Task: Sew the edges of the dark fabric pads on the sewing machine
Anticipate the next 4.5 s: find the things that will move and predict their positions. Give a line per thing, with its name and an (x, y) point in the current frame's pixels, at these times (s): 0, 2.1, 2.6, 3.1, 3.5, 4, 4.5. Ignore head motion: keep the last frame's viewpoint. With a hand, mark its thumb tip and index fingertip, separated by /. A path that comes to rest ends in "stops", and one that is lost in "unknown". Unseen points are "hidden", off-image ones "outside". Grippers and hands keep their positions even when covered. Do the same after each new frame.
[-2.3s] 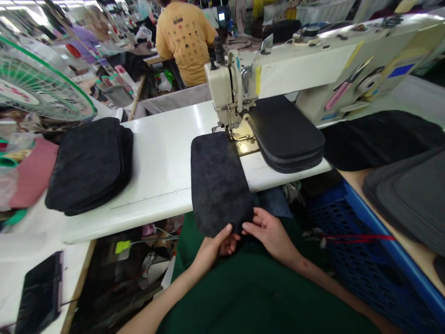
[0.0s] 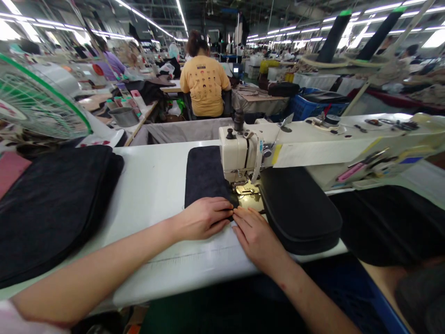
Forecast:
black rounded fabric pad: (207, 182) (201, 174) (203, 169) (199, 170) (197, 173) (195, 177) (197, 180)
gray foam insert: (426, 304) (426, 304) (324, 284) (232, 266) (211, 225) (208, 212) hidden
left hand: (230, 222)/(236, 220) (209, 202)/(212, 203) (207, 190)/(209, 185) (208, 200)/(208, 201) (209, 203)/(208, 206) (209, 205)/(209, 208) (210, 196)/(213, 198)

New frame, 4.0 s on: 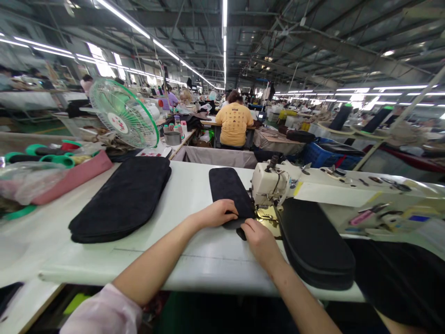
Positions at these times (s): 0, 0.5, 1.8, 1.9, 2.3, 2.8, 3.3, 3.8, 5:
black rounded fabric pad: (230, 192) (235, 195) (244, 189) (244, 189) (243, 188) (231, 199) (221, 215) (222, 208) (214, 245)
left hand: (238, 217)/(237, 221) (241, 209)/(241, 213) (241, 219)/(255, 222) (242, 220)/(255, 223) (243, 220)/(256, 223) (244, 223)/(259, 221) (253, 226)/(259, 225) (250, 223)/(259, 222) (255, 225)/(259, 219)
right hand: (248, 230)/(241, 232) (246, 226)/(251, 231) (270, 245)/(268, 251) stops

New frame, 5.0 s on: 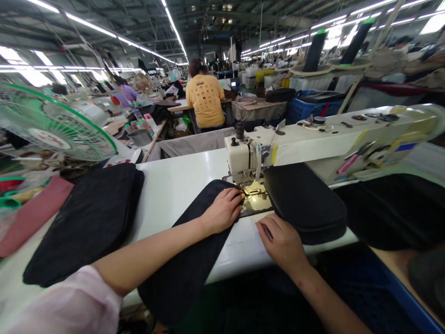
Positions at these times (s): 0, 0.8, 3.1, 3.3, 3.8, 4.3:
black rounded fabric pad: (191, 249) (226, 267) (123, 200) stops
left hand: (241, 206)/(245, 198) (242, 208)/(243, 198) (216, 211)/(216, 192) (232, 224)/(230, 201) (233, 230)/(235, 209) (233, 234)/(236, 215)
right hand: (260, 223)/(260, 229) (253, 237)/(246, 233) (314, 217)/(314, 207) (313, 215)/(310, 209) stops

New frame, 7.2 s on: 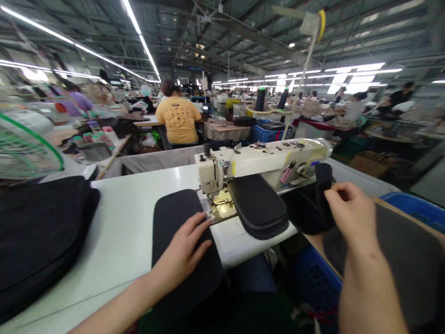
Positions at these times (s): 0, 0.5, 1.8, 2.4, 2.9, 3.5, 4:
black velvety fabric piece: (316, 199) (254, 292) (189, 247) (194, 248) (199, 249) (206, 248) (207, 247)
left hand: (210, 239)/(212, 222) (252, 252)/(259, 253) (185, 201)/(180, 199) (189, 202)/(179, 201) stops
right hand: (330, 194)/(329, 194) outside (206, 275)/(203, 276) (209, 306)/(213, 307) (222, 284)/(225, 301) (232, 276)/(230, 290) (230, 278)/(231, 292)

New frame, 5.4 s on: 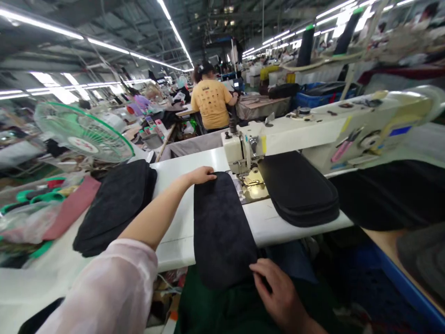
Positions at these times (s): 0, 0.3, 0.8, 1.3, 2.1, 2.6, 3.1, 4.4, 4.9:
black velvety fabric piece: (222, 230) (221, 231) (218, 230) (224, 238) (227, 233) (225, 214) (220, 189) (216, 172) (205, 182)
left hand: (217, 178)/(211, 178) (215, 178)/(211, 180) (215, 177)/(216, 174) (236, 188)/(240, 183) (237, 184)/(240, 181) (250, 240)/(260, 224) (240, 202)/(247, 194) (230, 193)/(242, 193) (236, 193)/(245, 189)
right hand: (261, 275)/(251, 269) (258, 273)/(250, 274) (257, 272)/(246, 274) (264, 288)/(253, 289) (266, 280)/(253, 279) (263, 258)/(250, 256) (247, 213)/(241, 216) (249, 212)/(246, 203) (248, 212)/(246, 203)

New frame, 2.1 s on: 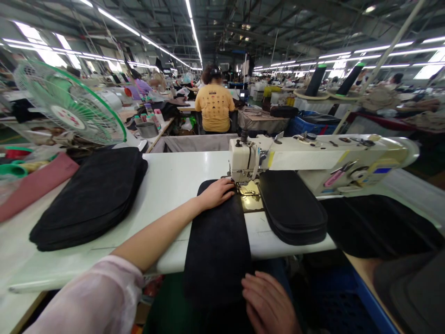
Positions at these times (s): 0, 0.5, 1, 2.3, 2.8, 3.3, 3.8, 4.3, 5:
black velvety fabric piece: (218, 241) (220, 221) (217, 194) (215, 176) (202, 184) (189, 203) (191, 196) (190, 188) (184, 219)
left hand: (234, 192)/(236, 189) (243, 252)/(254, 237) (236, 210)/(243, 204) (226, 200)/(238, 201) (232, 201)/(241, 198) (238, 202)/(240, 198) (234, 210)/(242, 207) (228, 200)/(238, 200) (230, 201)/(240, 199)
right hand: (256, 297)/(243, 295) (255, 273)/(242, 270) (242, 224)/(235, 226) (243, 222)/(241, 212) (242, 222)/(241, 212) (243, 223)/(241, 213) stops

